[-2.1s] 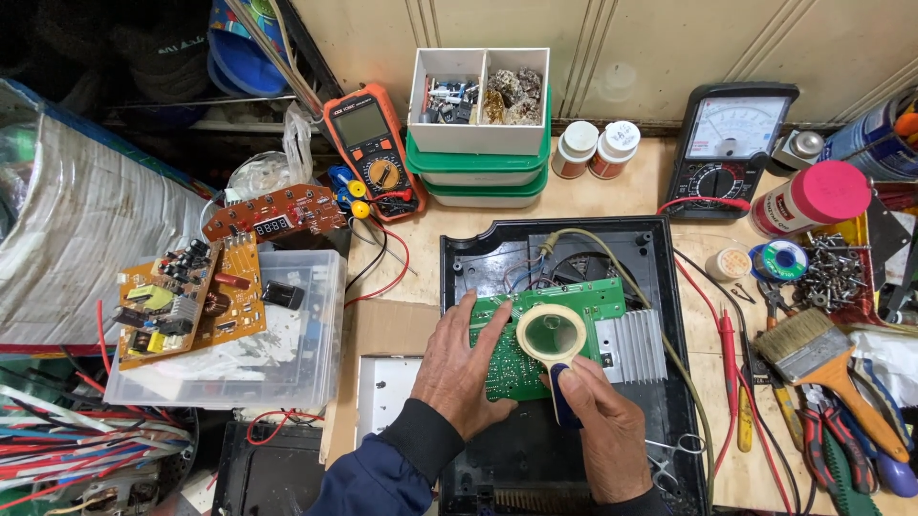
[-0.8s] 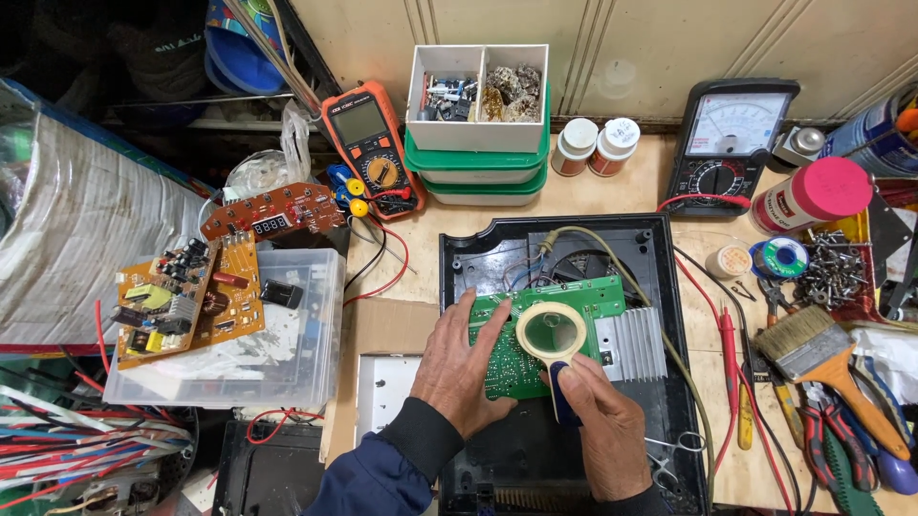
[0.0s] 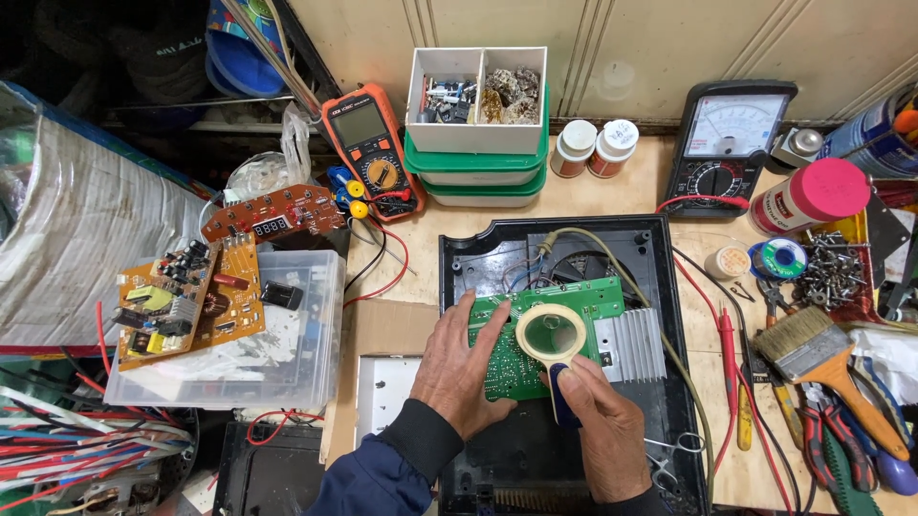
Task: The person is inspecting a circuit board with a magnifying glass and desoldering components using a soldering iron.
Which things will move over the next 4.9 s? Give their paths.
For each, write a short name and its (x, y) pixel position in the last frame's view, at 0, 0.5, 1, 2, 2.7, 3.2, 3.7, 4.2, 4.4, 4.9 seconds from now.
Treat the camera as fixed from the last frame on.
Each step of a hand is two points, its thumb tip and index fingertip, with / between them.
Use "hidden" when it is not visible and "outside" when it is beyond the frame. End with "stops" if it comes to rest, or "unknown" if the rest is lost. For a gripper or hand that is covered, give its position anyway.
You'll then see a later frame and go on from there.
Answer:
magnifying glass with blue handle: (554, 353) (553, 353) (552, 353) (551, 352) (551, 352) (549, 352) (633, 356) outside (761, 425) (706, 404)
left hand: (506, 403)/(504, 303) (505, 404)/(504, 304) (504, 404)/(504, 303) (506, 404)/(503, 303) (505, 404)/(503, 303) (505, 402)/(500, 301) (506, 405)/(499, 299) (500, 400)/(476, 303) (464, 404)/(451, 343) (549, 476)/(541, 460)
right hand: (566, 383)/(556, 362) (565, 383)/(556, 362) (566, 383)/(553, 364) (565, 384)/(556, 365) (564, 383)/(554, 364) (563, 382)/(551, 363) (660, 392)/(634, 371) outside (797, 464)/(773, 452) (757, 428)/(741, 417)

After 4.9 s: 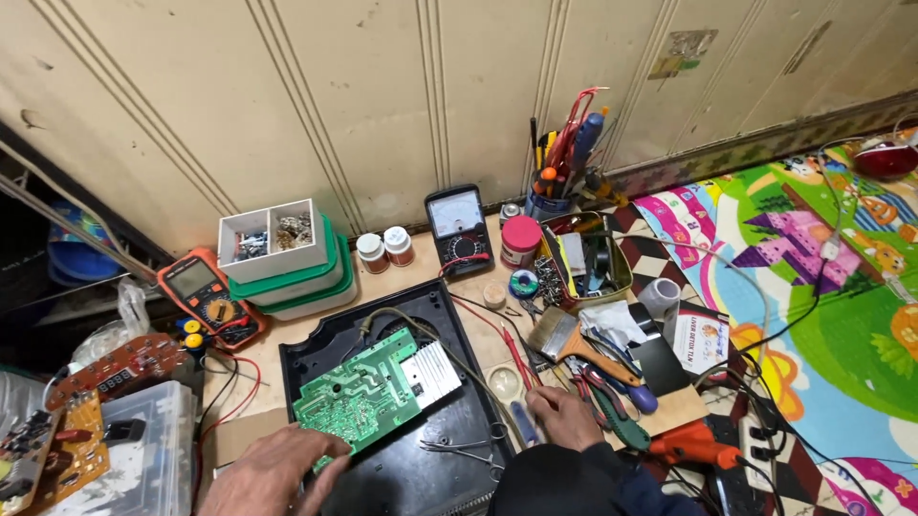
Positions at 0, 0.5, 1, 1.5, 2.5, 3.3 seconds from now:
orange soldering gun: (693, 446) (693, 446) (684, 448) (714, 478) outside (747, 402)
left hand: (339, 467)/(336, 460) (341, 432)/(334, 429) (351, 441)/(361, 412) (353, 466)/(358, 425) (354, 492)/(359, 462) (343, 502)/(342, 475)
right hand: (532, 400)/(530, 399) (786, 511)/(789, 494) (708, 459)/(717, 457) outside/(760, 512) outside (743, 454)/(713, 417)

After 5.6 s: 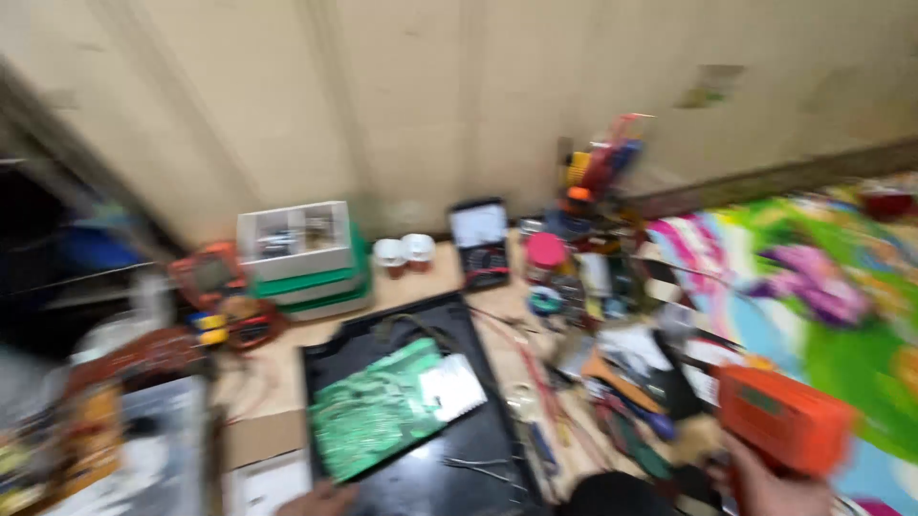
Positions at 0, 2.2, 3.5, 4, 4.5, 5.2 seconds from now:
orange soldering gun: (779, 427) (425, 218) (483, 414) (481, 404) (468, 408) (472, 410)
left hand: (346, 497)/(356, 482) outside/(371, 497) (369, 394)/(359, 363) (375, 389)/(376, 367) (371, 374)/(383, 366) (373, 372)/(385, 366)
right hand: (724, 433)/(731, 436) (399, 257)/(411, 244) (451, 450)/(473, 385) (446, 437)/(474, 377) (437, 440)/(466, 378) (440, 442)/(470, 375)

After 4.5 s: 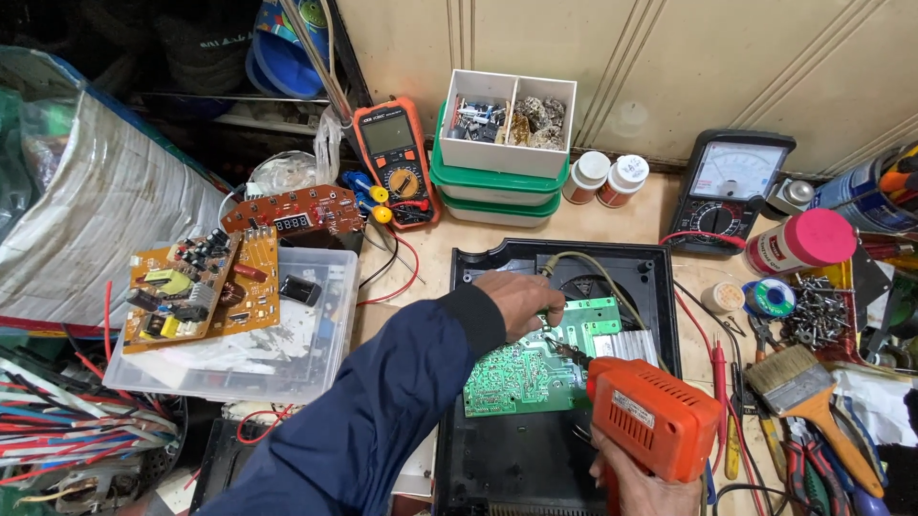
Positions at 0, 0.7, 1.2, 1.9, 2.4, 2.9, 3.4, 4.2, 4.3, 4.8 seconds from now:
green and tan circuit board with heatsink: (554, 358) (553, 358) (555, 359) (560, 353) (559, 353) (559, 355) (560, 357) (550, 353) (549, 357) (571, 365)
orange soldering gun: (650, 420) (654, 424) (664, 424) (680, 423) (686, 424) (691, 429) outside outside outside (914, 359)
left hand: (526, 322)/(544, 320) (527, 320)/(545, 320) (528, 318)/(551, 309) (536, 390)/(519, 330) (540, 417)/(535, 333) (539, 420)/(537, 336) (533, 421)/(536, 338) (523, 421)/(517, 331) (523, 417)/(518, 334) (538, 434)/(528, 337)
right hand: (598, 439)/(652, 379) (600, 442)/(660, 378) (604, 439)/(664, 376) (616, 434)/(665, 384) (618, 435)/(663, 385) (622, 438)/(668, 388) outside outside/(898, 426) outside/(875, 408) (906, 366)/(866, 391)

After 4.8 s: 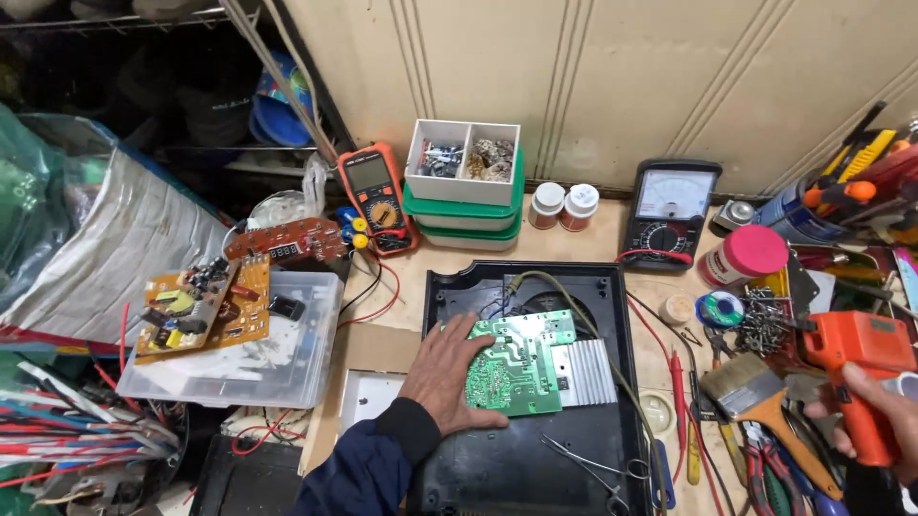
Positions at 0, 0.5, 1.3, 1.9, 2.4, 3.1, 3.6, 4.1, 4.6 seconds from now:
green and tan circuit board with heatsink: (534, 365) (536, 363) (533, 365) (534, 371) (533, 394) (525, 391) (526, 394) (522, 398) (508, 402)
orange soldering gun: (861, 358) (857, 344) (830, 348) stops
left hand: (502, 426)/(490, 337) (501, 431)/(498, 323) (495, 419)/(502, 326) (486, 416)/(481, 359) (467, 431)/(488, 355) (479, 431)/(485, 375) (480, 429)/(496, 371) (480, 455)/(479, 403) (436, 427)/(437, 427)
right hand: (852, 365)/(823, 392) (849, 395)/(872, 375) (779, 421)/(810, 401) (587, 350)/(581, 324) (551, 363)/(548, 366) (559, 366)/(551, 365) (556, 369)/(550, 362) (544, 379)/(536, 368) (532, 395)/(540, 361)

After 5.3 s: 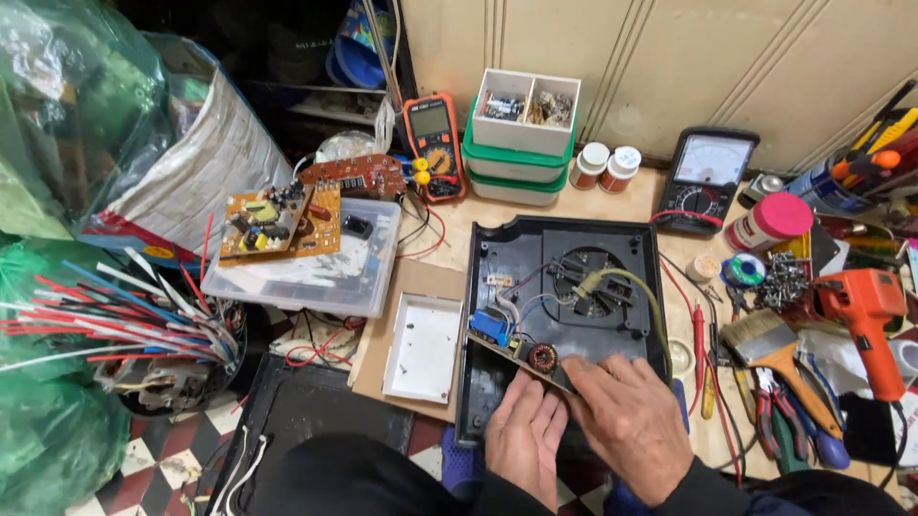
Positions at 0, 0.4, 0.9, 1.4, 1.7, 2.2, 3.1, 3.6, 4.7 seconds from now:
green and tan circuit board with heatsink: (542, 367) (529, 363) (528, 354) (521, 362) (515, 373) (500, 381) (517, 399) (522, 407) (517, 396)
left hand: (535, 391)/(538, 365) (542, 405)/(530, 369) (553, 401)/(533, 360) (545, 400)/(529, 368) (531, 409)/(515, 380) (510, 425)/(499, 393) (486, 416)/(481, 413) (474, 422)/(478, 417) (471, 429)/(480, 417)
right hand: (571, 387)/(568, 360) (557, 394)/(558, 358) (563, 390)/(572, 357) (556, 401)/(563, 365) (538, 414)/(540, 376) (522, 442)/(523, 397) (495, 483)/(489, 434) outside/(463, 492) (551, 418)/(575, 392)

